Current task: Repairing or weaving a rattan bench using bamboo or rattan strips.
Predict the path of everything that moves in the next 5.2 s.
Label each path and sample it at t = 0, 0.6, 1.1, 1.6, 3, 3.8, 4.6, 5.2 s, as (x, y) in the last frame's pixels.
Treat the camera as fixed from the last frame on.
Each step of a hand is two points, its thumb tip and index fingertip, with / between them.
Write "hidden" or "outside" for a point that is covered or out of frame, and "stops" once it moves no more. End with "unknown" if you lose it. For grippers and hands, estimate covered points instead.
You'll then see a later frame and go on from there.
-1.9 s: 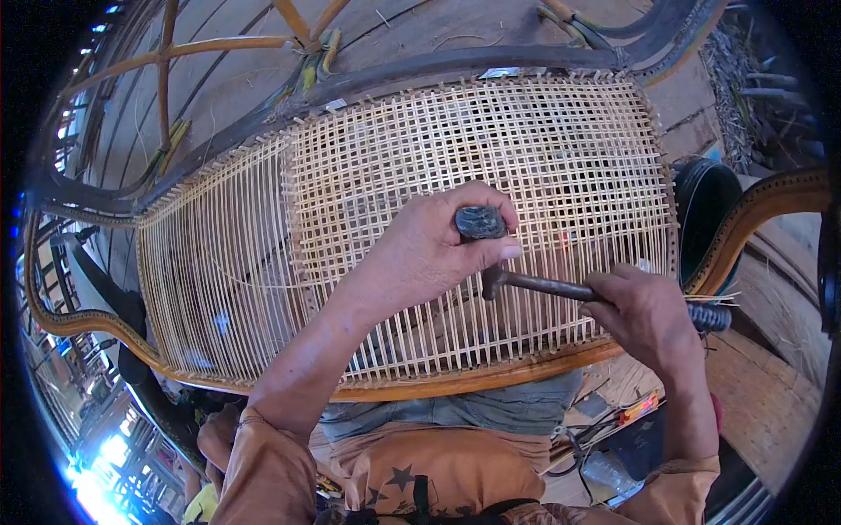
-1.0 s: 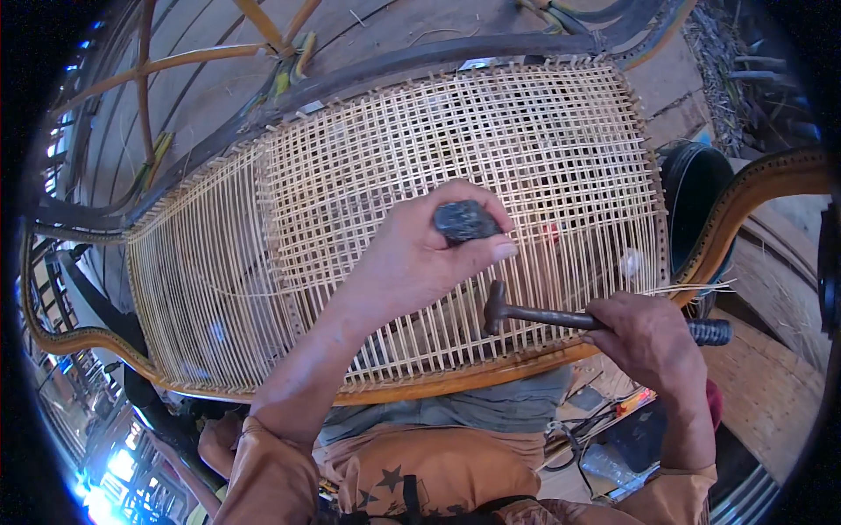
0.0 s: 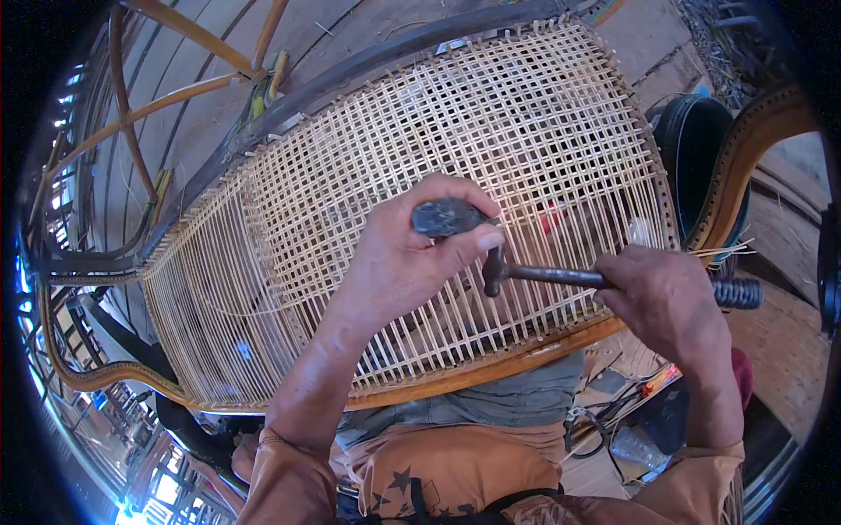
hammer with black wrapped grip: (611, 280) (626, 291) (641, 284) (642, 280) (661, 287) (565, 322) (537, 299) (508, 325)
knife with dark wrapped handle: (455, 218) (463, 209) (483, 208) (499, 195) (549, 192) (404, 241) (389, 252) (366, 268)
left hand: (499, 236)/(489, 211) (507, 224)/(496, 199) (528, 225)/(520, 196) (548, 215)/(535, 192) (589, 213)/(581, 188) (449, 256)/(439, 235) (430, 266)/(420, 243) (398, 276)/(394, 257)
right hand: (606, 295)/(614, 279) (610, 312)/(616, 296) (614, 305)/(622, 287) (620, 301)/(630, 287) (640, 304)/(650, 291) (579, 320)/(586, 305) (559, 298)/(567, 285) (537, 316)/(548, 300)

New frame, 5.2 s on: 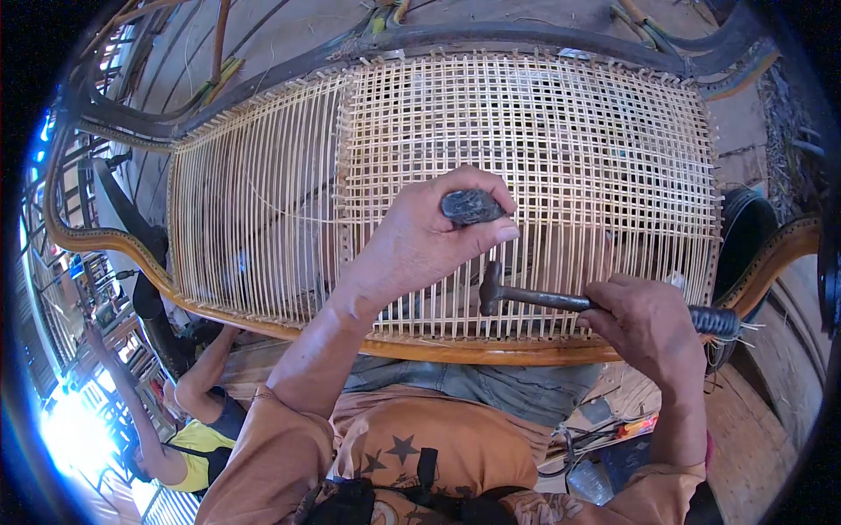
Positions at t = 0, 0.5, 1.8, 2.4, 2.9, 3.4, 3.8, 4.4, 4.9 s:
hammer with black wrapped grip: (598, 306) (589, 306) (593, 314) hidden hidden (570, 447) stops
knife with dark wrapped handle: (474, 207) (458, 196) (359, 186) (564, 401) (574, 361) (650, 307) (546, 355) (465, 300) (451, 247)
thin rattan strip offcut: (280, 211) (280, 211) (280, 211) (280, 211) (280, 211) (265, 215) (255, 217) (255, 226) (262, 240)
left hand: (507, 226)/(504, 208) (492, 221)/(489, 196) (382, 196)/(381, 168) (543, 424)/(571, 418) (517, 409)/(563, 388) (340, 224)/(325, 189) (344, 222)/(329, 218) (350, 227)/(339, 225) (350, 227)/(342, 232)
right hand: (593, 316)/(607, 305) (584, 317)/(591, 304) (583, 331)/(601, 317) (574, 432)/(576, 433) (546, 393)/(549, 344) (665, 347)/(644, 313) (566, 362)/(567, 329) (479, 305)/(493, 296) (464, 251)/(480, 244)

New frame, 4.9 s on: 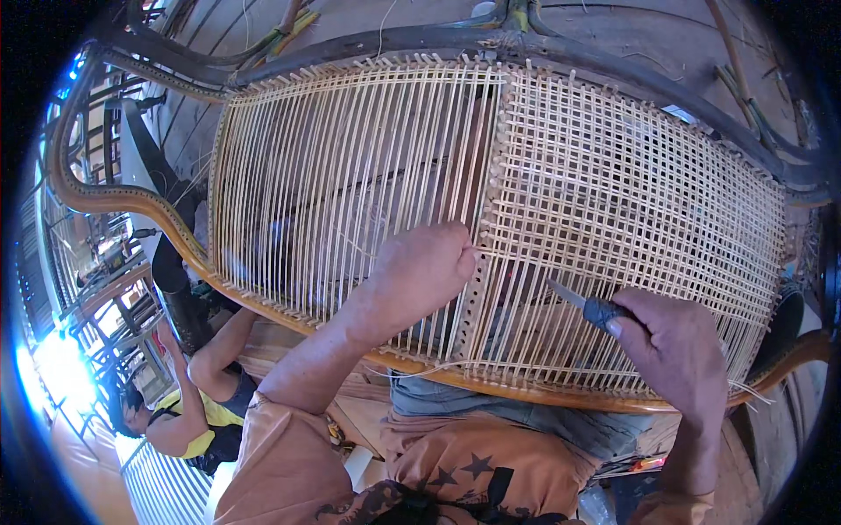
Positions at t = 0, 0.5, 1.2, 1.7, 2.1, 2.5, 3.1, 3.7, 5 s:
knife with dark wrapped handle: (598, 311) (568, 356) (560, 282) (656, 348) (655, 447) (641, 455) stops
black loop-handled scissors: hidden hidden hidden hidden hidden hidden hidden (592, 515) (505, 371)
thin rattan strip offcut: (361, 249) (365, 252) (368, 248) (375, 251) hidden hidden hidden hidden (368, 227)
left hand: (471, 252)/(454, 251) (480, 247)/(459, 245) (480, 244)/(466, 246) (484, 248)/(472, 251) (466, 211)/(451, 217) (460, 204)/(442, 198) (464, 223)/(458, 222) (455, 213)/(450, 211) (470, 238)/(464, 233)
right hand: (618, 323)/(629, 318) (595, 345)/(603, 338) (584, 281)/(585, 285) (680, 377)/(672, 357) (639, 458)/(646, 451) (603, 460)/(610, 455) (589, 474)/(588, 476) (604, 511)/(610, 506) (482, 309)/(490, 337)

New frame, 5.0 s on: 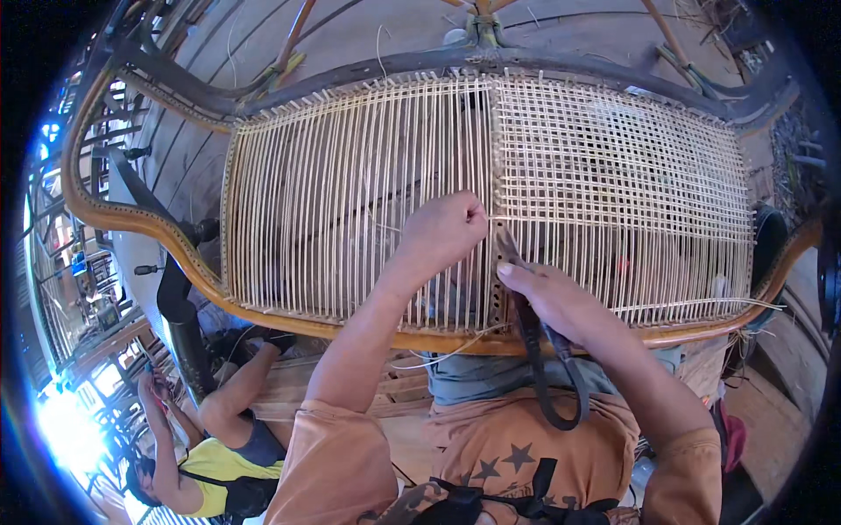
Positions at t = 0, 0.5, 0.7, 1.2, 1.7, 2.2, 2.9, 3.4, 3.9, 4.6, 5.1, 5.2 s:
black loop-handled scissors: (536, 328) (520, 325) (516, 322) (677, 402) hidden hidden hidden (610, 430) (610, 430) (610, 430) hidden hidden
thin rattan strip offcut: (384, 227) (384, 226) (381, 229) (508, 292) (624, 353) (592, 408) (565, 399) stops
small stick with white glue tip: hidden hidden hidden hidden hidden hidden hidden hidden hidden (707, 301) (684, 340) (628, 324)
left hand: (480, 216)/(473, 217) (475, 217)/(474, 219) (474, 218)/(472, 220) (486, 273)/(484, 269) (667, 466)/(669, 458) (349, 340)/(348, 333) (336, 314)/(323, 296) (335, 303)/(319, 280) (333, 335)/(307, 300) (631, 423)/(627, 359) (676, 380)/(680, 345) (641, 352)/(645, 314)
right hand: (505, 267)/(515, 300) (488, 257)/(489, 281) (481, 253)/(484, 274) (671, 383)/(679, 373) (659, 382)/(635, 383) (745, 414)/(741, 410) (737, 300)/(740, 289) (721, 301)/(724, 292) (708, 303)/(711, 301) (714, 305)/(709, 302) (701, 350)/(685, 353) (659, 328)/(641, 329)

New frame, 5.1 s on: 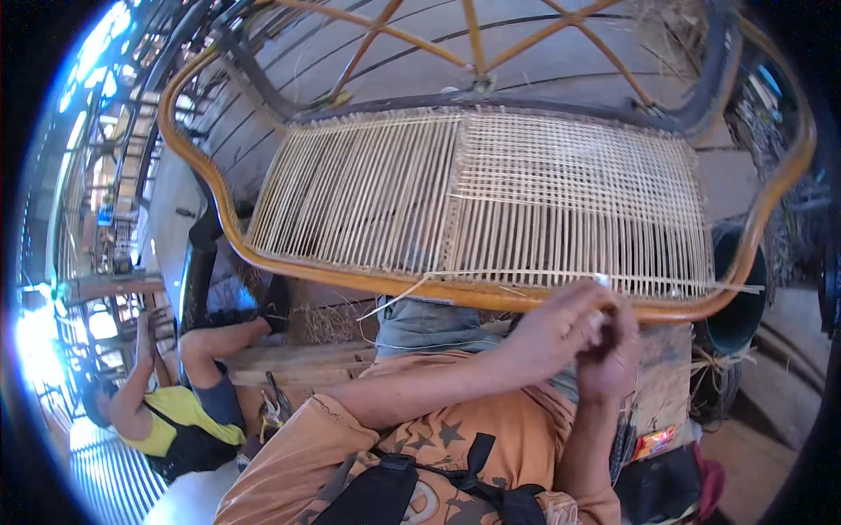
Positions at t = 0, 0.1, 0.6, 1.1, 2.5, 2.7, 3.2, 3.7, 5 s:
small stick with white glue tip: (603, 290) (531, 257) (402, 217) (425, 211) (460, 211) (456, 212) (427, 206) (404, 204) (427, 212)
left hand: (595, 321)/(600, 294) (541, 275)/(550, 253) (408, 224)/(424, 228) (431, 222)/(443, 232) (458, 223)/(458, 241) (456, 226)/(456, 243) (434, 222)/(439, 235) (409, 225)/(420, 228) (430, 227)/(437, 241)
right hand: (629, 307)/(613, 311) (564, 264)/(549, 267) (474, 205)/(469, 196) (471, 205)/(471, 200) (476, 203)/(476, 178) (474, 203)/(475, 179) (473, 199)/(468, 192) stops

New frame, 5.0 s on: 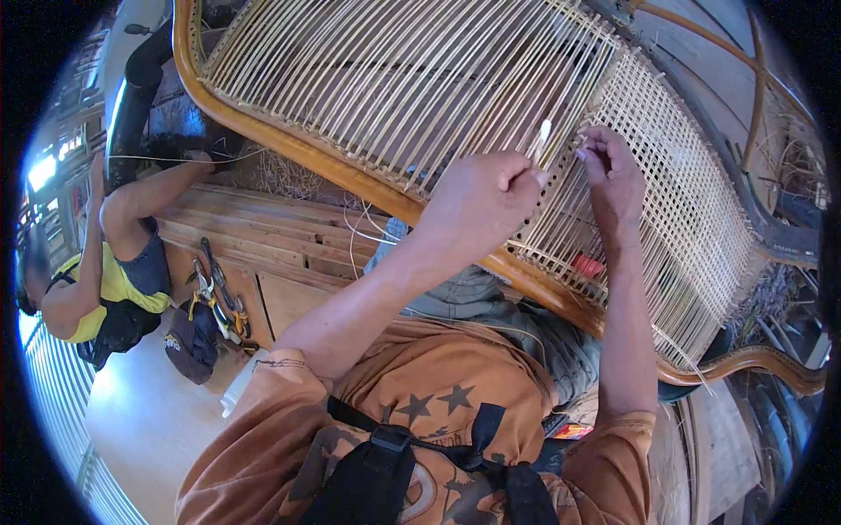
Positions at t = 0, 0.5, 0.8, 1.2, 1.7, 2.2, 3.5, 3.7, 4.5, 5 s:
small stick with white glue tip: (539, 147) (552, 150) (556, 150) (562, 153) (560, 154) (540, 159) (531, 149) (529, 148) (634, 411) (641, 354)
left hand: (537, 176)/(529, 191) (548, 169)/(536, 197) (554, 172)/(536, 194) (562, 175)/(539, 192) (559, 177)/(539, 175) (539, 190)/(522, 188) (529, 185)/(525, 186) (525, 184)/(523, 186) (595, 414)/(607, 398) (565, 333)/(572, 320)
right hand: (582, 149)/(581, 134) (578, 151)/(584, 133) (576, 151)/(580, 138) (575, 150)/(592, 124) (575, 149)/(593, 125) (581, 147)/(584, 135) (586, 144)/(580, 133) (582, 144)/(576, 134) (622, 416)/(622, 405) (635, 369)/(639, 364)

